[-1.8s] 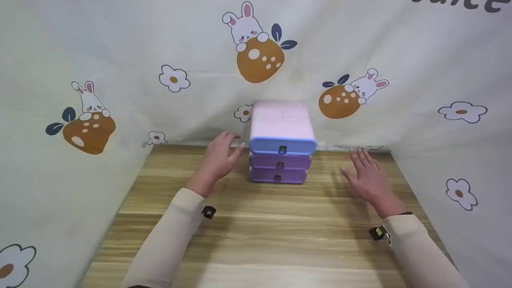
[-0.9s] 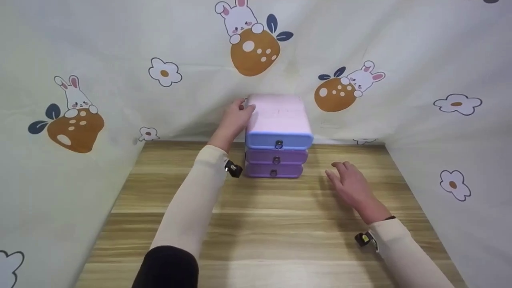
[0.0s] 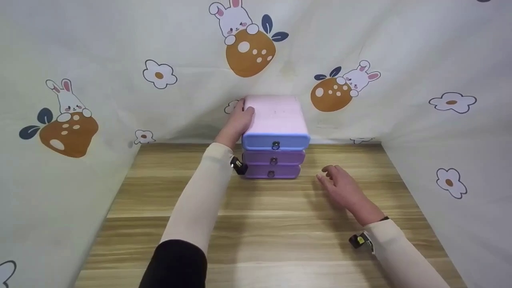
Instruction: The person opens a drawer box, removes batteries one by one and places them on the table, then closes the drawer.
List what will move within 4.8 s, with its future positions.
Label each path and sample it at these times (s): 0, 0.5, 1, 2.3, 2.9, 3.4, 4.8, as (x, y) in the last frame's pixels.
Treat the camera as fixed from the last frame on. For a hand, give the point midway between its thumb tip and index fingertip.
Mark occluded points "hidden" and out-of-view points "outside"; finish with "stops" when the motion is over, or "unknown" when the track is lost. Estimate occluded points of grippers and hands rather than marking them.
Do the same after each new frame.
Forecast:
blue plastic drawer: (276, 142) (276, 142) (276, 142) (275, 141) (275, 142) (276, 145) (277, 153)
right hand: (316, 175) (293, 171) (274, 161) (272, 154) (273, 156) (272, 162) (276, 177)

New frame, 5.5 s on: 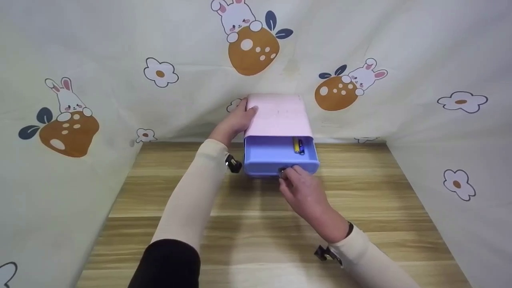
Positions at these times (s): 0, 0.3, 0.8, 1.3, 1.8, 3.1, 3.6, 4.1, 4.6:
right hand: (279, 182) (280, 186) (280, 189) (279, 192) (279, 193) (280, 199) (287, 192) (289, 157) (292, 161)

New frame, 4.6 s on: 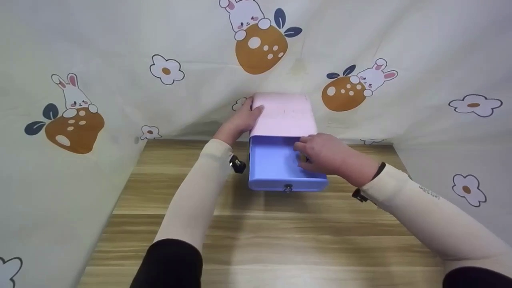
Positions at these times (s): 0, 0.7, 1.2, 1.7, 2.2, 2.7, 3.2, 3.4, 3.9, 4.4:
yellow battery: hidden hidden hidden (301, 161) (303, 158) (309, 149) (316, 142) (318, 139) (324, 131) (328, 126)
right hand: (297, 162) (299, 162) (300, 162) (297, 163) (297, 163) (302, 155) (309, 148) (311, 145) (317, 137) (322, 131)

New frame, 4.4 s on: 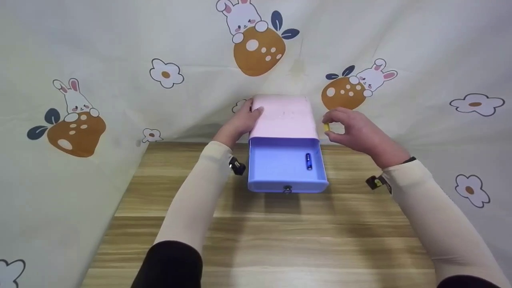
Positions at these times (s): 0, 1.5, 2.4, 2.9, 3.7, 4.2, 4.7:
yellow battery: (326, 127) (326, 131) (324, 140) (322, 145) hidden hidden hidden
right hand: (322, 132) (322, 134) (320, 143) (316, 149) (313, 153) stops

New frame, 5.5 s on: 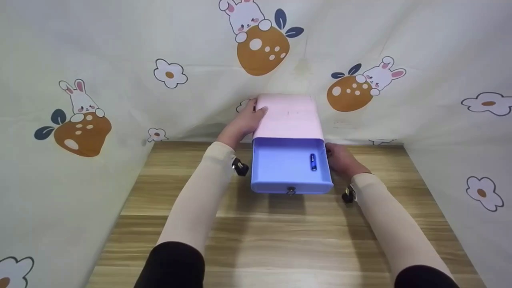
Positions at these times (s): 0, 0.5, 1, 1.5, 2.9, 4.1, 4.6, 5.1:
right hand: (319, 158) (322, 148) (325, 141) (326, 137) (304, 160) (307, 159) (309, 165) (303, 167)

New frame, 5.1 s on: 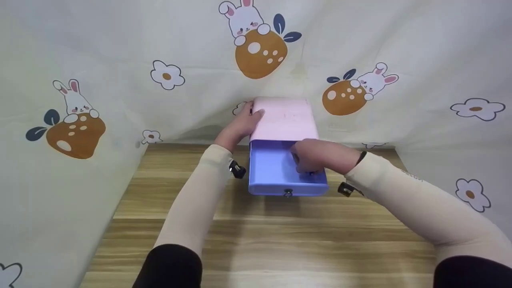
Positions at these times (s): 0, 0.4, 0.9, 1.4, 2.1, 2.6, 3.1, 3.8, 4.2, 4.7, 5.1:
dark blue battery: (309, 171) (299, 154) (304, 151) (310, 146) (328, 147) (332, 147) (332, 146) (330, 148) (328, 150) (327, 155) hidden
right hand: (300, 169) (296, 165) (298, 160) (304, 154) (316, 146) (323, 145) (324, 145) (324, 146) (321, 151) stops

